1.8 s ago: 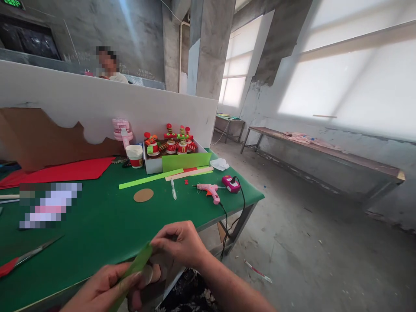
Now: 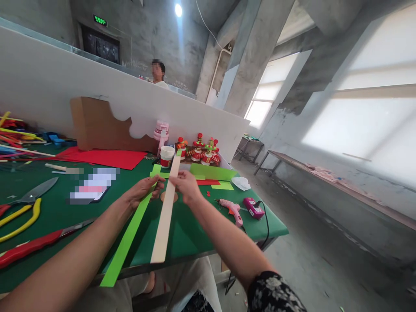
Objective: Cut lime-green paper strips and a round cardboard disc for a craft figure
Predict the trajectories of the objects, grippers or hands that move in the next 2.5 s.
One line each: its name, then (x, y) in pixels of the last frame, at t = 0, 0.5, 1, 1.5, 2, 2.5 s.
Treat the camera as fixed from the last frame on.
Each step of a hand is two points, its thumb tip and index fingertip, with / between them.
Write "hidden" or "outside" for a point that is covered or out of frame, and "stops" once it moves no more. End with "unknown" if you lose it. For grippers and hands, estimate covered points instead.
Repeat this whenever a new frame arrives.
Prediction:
lime-green paper strip: (135, 222) (120, 217) (121, 214) (123, 215) (148, 226) (146, 229)
tan cardboard strip: (167, 208) (144, 213) (146, 207) (147, 210) (170, 223) (179, 227)
white pen: (196, 196) (195, 193) (218, 184) (223, 192) stops
left hand: (167, 175)/(163, 181) (156, 174)/(146, 178) (148, 170)/(140, 176) (152, 173)/(142, 179) (175, 185)/(166, 187) (172, 179)/(168, 185)
right hand: (165, 175)/(174, 174) (194, 196)/(198, 196) (221, 187)/(224, 183) (168, 198)/(163, 195) (184, 170)/(167, 178) (173, 180)/(174, 183)

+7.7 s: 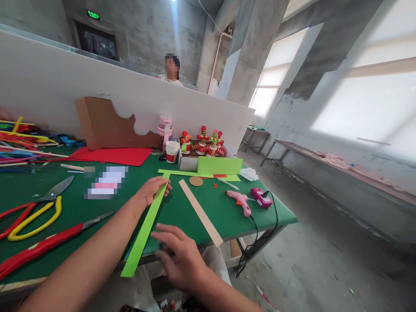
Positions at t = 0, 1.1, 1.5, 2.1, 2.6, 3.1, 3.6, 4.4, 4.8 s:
lime-green paper strip: (148, 223) (155, 212) stops
right hand: (158, 254)/(148, 242) (173, 287)/(166, 239) unknown

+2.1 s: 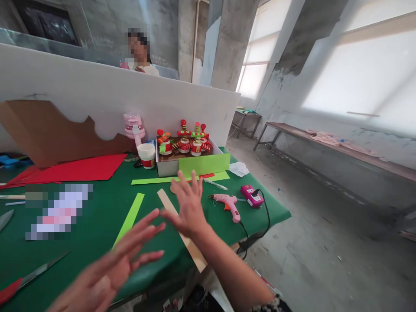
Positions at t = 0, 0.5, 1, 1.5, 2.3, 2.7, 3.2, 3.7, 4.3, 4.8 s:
tan cardboard strip: (180, 227) (180, 227) (180, 227) (180, 227) (180, 227) (180, 227) (180, 227) (176, 227) (190, 232) outside
left hand: (123, 260)/(139, 213) (111, 188)/(117, 188) (128, 193)/(133, 194) (130, 205)/(142, 204) (137, 209)/(163, 195) (138, 210)/(163, 194) (137, 211)/(162, 195) (139, 206)/(151, 209) (166, 269)/(164, 262) (152, 310)/outside
right hand: (150, 214)/(154, 190) (177, 187)/(170, 176) (165, 201)/(160, 199) (164, 201)/(161, 202) (168, 216)/(163, 209) (185, 246)/(175, 234) (201, 273)/(188, 257) (211, 256)/(195, 252) (246, 203)/(241, 205) (176, 252)/(182, 242)

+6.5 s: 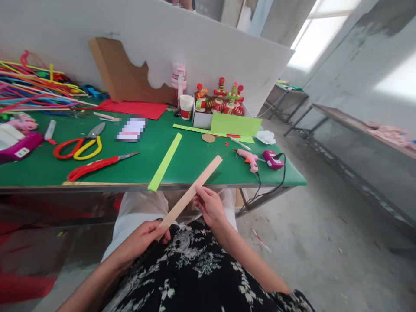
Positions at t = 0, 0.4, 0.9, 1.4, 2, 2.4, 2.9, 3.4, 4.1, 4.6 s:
tan cardboard strip: (190, 194) (190, 197) (187, 195) (191, 196) (194, 196) (199, 193) stops
scissors with red and yellow handles: (86, 140) (86, 140) hidden hidden (165, 218) (171, 218) (176, 215) stops
left hand: (174, 227)/(168, 241) (130, 196)/(131, 201) unknown
right hand: (194, 185)/(193, 190) (198, 186)/(196, 190) (192, 188)/(190, 193) (196, 189)/(194, 192) (201, 188)/(199, 191) (199, 192)/(198, 196) stops

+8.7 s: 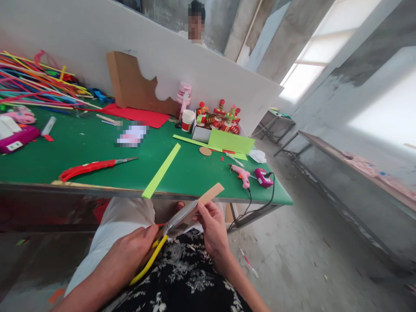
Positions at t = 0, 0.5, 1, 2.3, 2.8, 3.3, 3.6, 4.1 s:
tan cardboard strip: (194, 207) (193, 208) (190, 212) (190, 212) (189, 214) (186, 216) stops
left hand: (153, 242)/(157, 240) (154, 240)/(157, 237) (157, 239)/(161, 232) (155, 240)/(160, 236) (153, 239)/(156, 234) (155, 239)/(158, 235) stops
right hand: (198, 202)/(195, 203) (198, 204)/(195, 206) (194, 208)/(193, 210) (192, 209)/(191, 210) (199, 202)/(197, 204) (193, 206)/(191, 207) stops

